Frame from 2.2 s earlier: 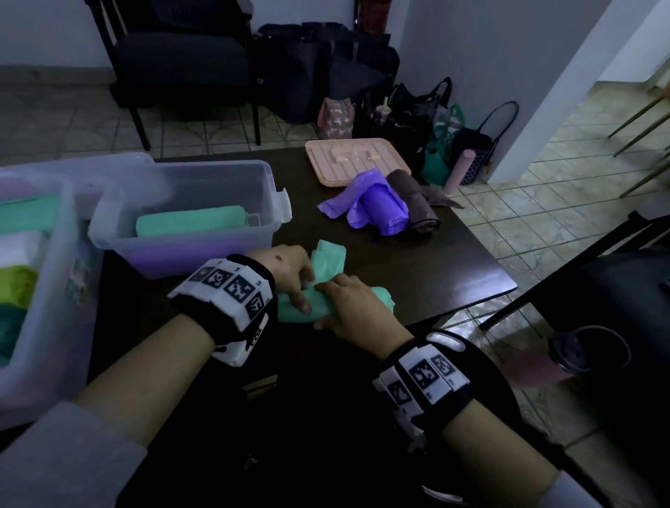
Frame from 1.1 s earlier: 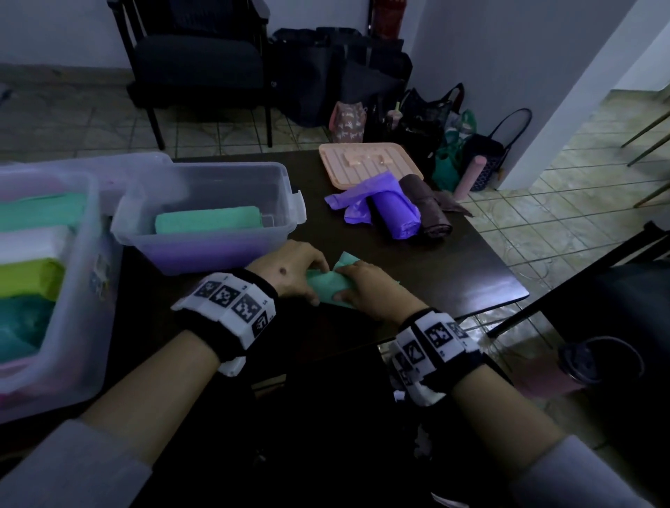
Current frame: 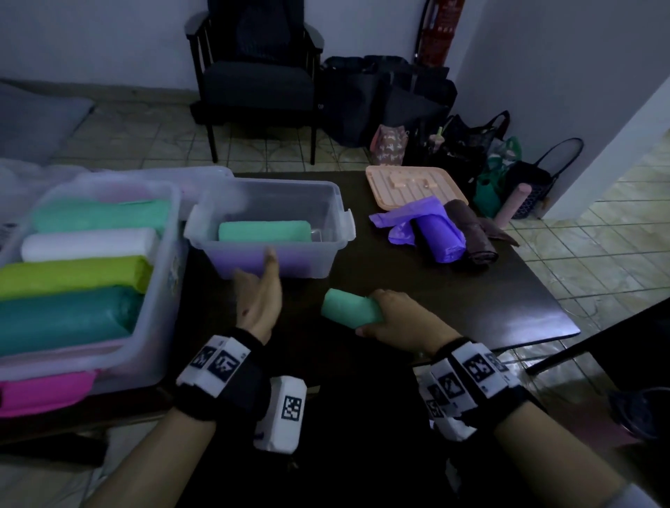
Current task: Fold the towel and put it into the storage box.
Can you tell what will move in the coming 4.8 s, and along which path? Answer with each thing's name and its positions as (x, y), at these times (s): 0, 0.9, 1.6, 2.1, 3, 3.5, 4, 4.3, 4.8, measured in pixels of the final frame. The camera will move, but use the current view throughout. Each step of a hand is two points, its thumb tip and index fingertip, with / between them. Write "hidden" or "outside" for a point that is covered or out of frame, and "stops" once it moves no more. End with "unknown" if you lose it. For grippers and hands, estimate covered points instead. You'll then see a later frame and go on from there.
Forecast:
mint green rolled towel: (364, 313) (248, 249) (244, 253) (245, 244) (255, 238) stops
purple towel: (432, 228) (432, 228) (432, 228) (432, 228) (428, 225) (426, 222) (431, 224) (414, 241) (414, 259)
left hand: (266, 238)/(235, 255) (199, 256)/(205, 250) (196, 251)/(204, 248) (203, 243)/(209, 247) (308, 281)/(287, 273) (409, 293)/(389, 264) (411, 300)/(387, 265) (406, 300)/(384, 265) (386, 266)/(386, 256)
right hand: (354, 330)/(364, 300) (244, 263)/(255, 234) (233, 229)/(251, 240) (222, 220)/(244, 228) (286, 189)/(300, 215) (444, 236)/(450, 226) (430, 241)/(450, 237) (425, 275)/(437, 256) (404, 302)/(421, 265)

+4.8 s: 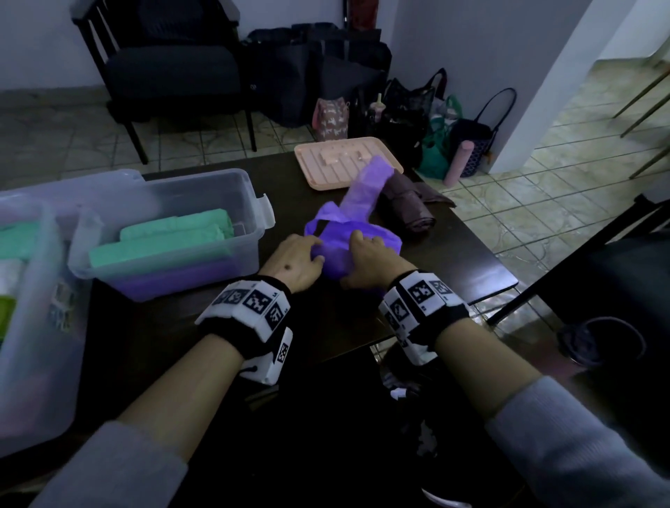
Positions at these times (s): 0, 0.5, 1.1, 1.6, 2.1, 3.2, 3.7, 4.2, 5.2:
purple towel: (348, 239) (338, 267) (341, 271) (338, 272) (335, 276) (328, 277) (326, 283) (317, 280) (316, 291)
left hand: (316, 252)/(316, 241) (317, 262)/(304, 256) (333, 249)/(332, 242) (337, 256)/(314, 226) (346, 258)/(318, 226) (320, 316)/(326, 279) (311, 296)/(322, 265) (309, 297)/(319, 270) (305, 290)/(317, 265)
right hand: (341, 285)/(355, 244) (356, 322)/(343, 292) (358, 324)/(341, 293) (360, 323)/(340, 295) (357, 328)/(339, 296) (346, 318)/(339, 271) (336, 297)/(332, 278) (323, 310)/(322, 268) (316, 298)/(321, 276)

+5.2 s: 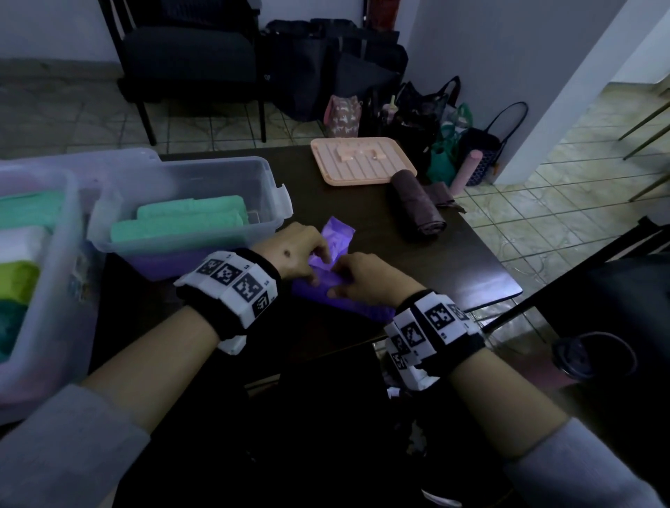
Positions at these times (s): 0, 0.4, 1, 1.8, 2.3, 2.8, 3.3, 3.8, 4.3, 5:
purple towel: (334, 283) (336, 281) (327, 275) (325, 282) (326, 285) (312, 281) (296, 290) (289, 295) (223, 241) (183, 187)
left hand: (318, 281)/(331, 258) (307, 299)/(329, 257) (315, 300)/(326, 258) (303, 284)/(307, 262) (299, 280)/(306, 260) (297, 279)/(301, 256) (126, 235)/(96, 245) (121, 240)/(133, 243) (126, 272)/(127, 257) (126, 274)/(122, 257)
right hand: (328, 291)/(333, 269) (334, 274)/(339, 258) (326, 297)/(330, 267) (324, 282)/(324, 276) (312, 285)/(321, 260) (298, 303)/(304, 273) (283, 308)/(284, 280) (278, 317)/(274, 284) (169, 251)/(176, 219) (136, 210)/(133, 172)

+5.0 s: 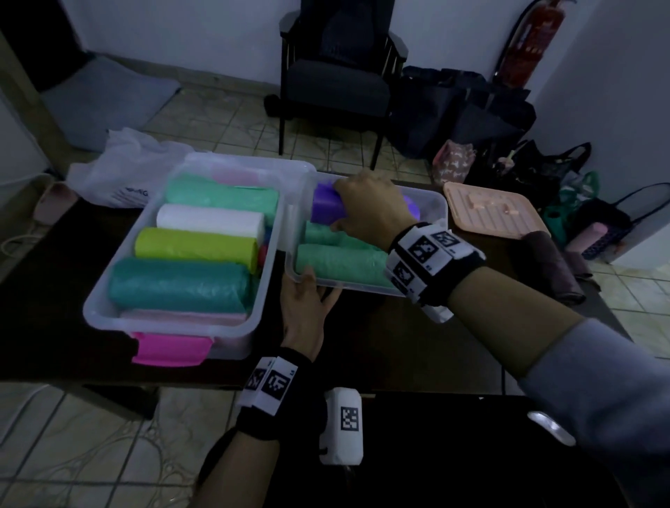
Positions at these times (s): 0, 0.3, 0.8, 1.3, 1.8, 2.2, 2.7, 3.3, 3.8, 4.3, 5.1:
brown towel: (554, 267) (554, 267) (554, 267) (554, 267) (554, 267) (554, 267) (554, 267) (554, 267) (552, 262) (519, 279) (468, 313)
left hand: (306, 267)/(299, 251) (309, 269)/(299, 249) (311, 264)/(304, 243) (309, 261)/(304, 246) (310, 245)/(303, 236) (314, 235)/(302, 231) (318, 237)/(308, 244) (471, 330)/(447, 298) (480, 342)/(455, 304) (480, 344)/(454, 305) (472, 307)/(448, 302)
right hand: (331, 218)/(335, 187) (334, 215)/(334, 193) (334, 212)/(330, 208) (365, 234)/(345, 197) (414, 245)/(438, 215) (410, 235)/(426, 216) (416, 233)/(432, 215) (522, 262)/(537, 255) (566, 265)/(575, 270) (515, 301)/(536, 278) (476, 369)/(474, 322)

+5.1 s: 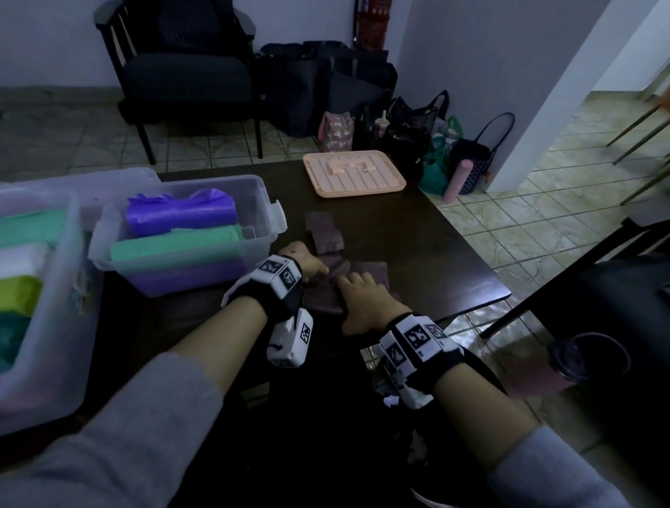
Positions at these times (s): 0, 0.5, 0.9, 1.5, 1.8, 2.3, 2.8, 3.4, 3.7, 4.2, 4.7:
brown towel: (335, 277) (346, 288) (348, 278) (339, 275) (336, 284) (336, 290) (333, 295) (334, 294) (330, 290) (343, 289) (338, 288)
left hand: (331, 270)/(313, 272) (341, 273)/(316, 268) (347, 253)/(338, 260) (361, 180)/(333, 183) (352, 217)/(336, 210) (351, 275)/(331, 242) (353, 275)/(329, 240) (347, 268)/(330, 239) (345, 269)/(337, 247) (328, 303)/(336, 277) (328, 285)/(330, 283)
right hand: (342, 328)/(337, 284) (353, 341)/(335, 294) (353, 340)/(333, 291) (354, 341)/(333, 297) (352, 342)/(336, 297) (349, 341)/(332, 293) (340, 342)/(324, 296) (346, 328)/(327, 290) (344, 327)/(337, 296) (342, 290)/(338, 289) (337, 316)/(338, 274)

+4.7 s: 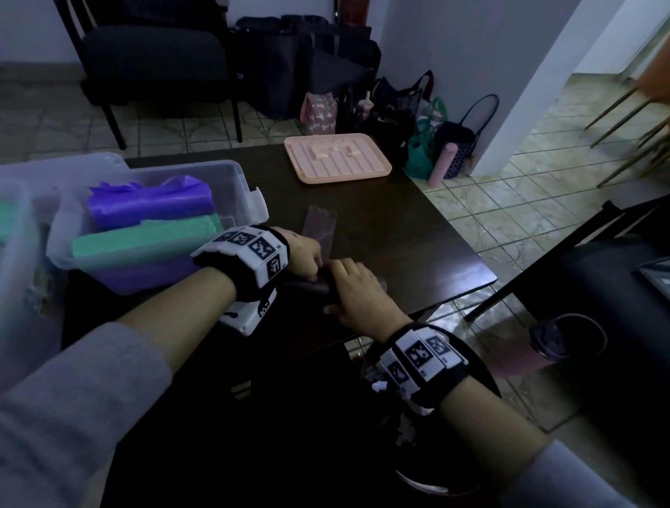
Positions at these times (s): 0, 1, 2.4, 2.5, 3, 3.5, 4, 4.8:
brown towel: (325, 279) (321, 277) (314, 278) (314, 279) (314, 275) (308, 276) (250, 285) (127, 215)
left hand: (314, 276)/(316, 274) (305, 288)/(317, 262) (300, 285)/(310, 268) (301, 283)/(311, 267) (299, 282)/(308, 261) (287, 266)/(282, 249) (87, 238)/(88, 247) (91, 273)/(80, 260)
right hand: (325, 308)/(325, 265) (315, 298)/(315, 278) (320, 289)/(318, 276) (320, 284)/(318, 280) (307, 286)/(309, 274) (298, 297)/(304, 282) (241, 309)/(242, 286) (108, 245)/(112, 203)

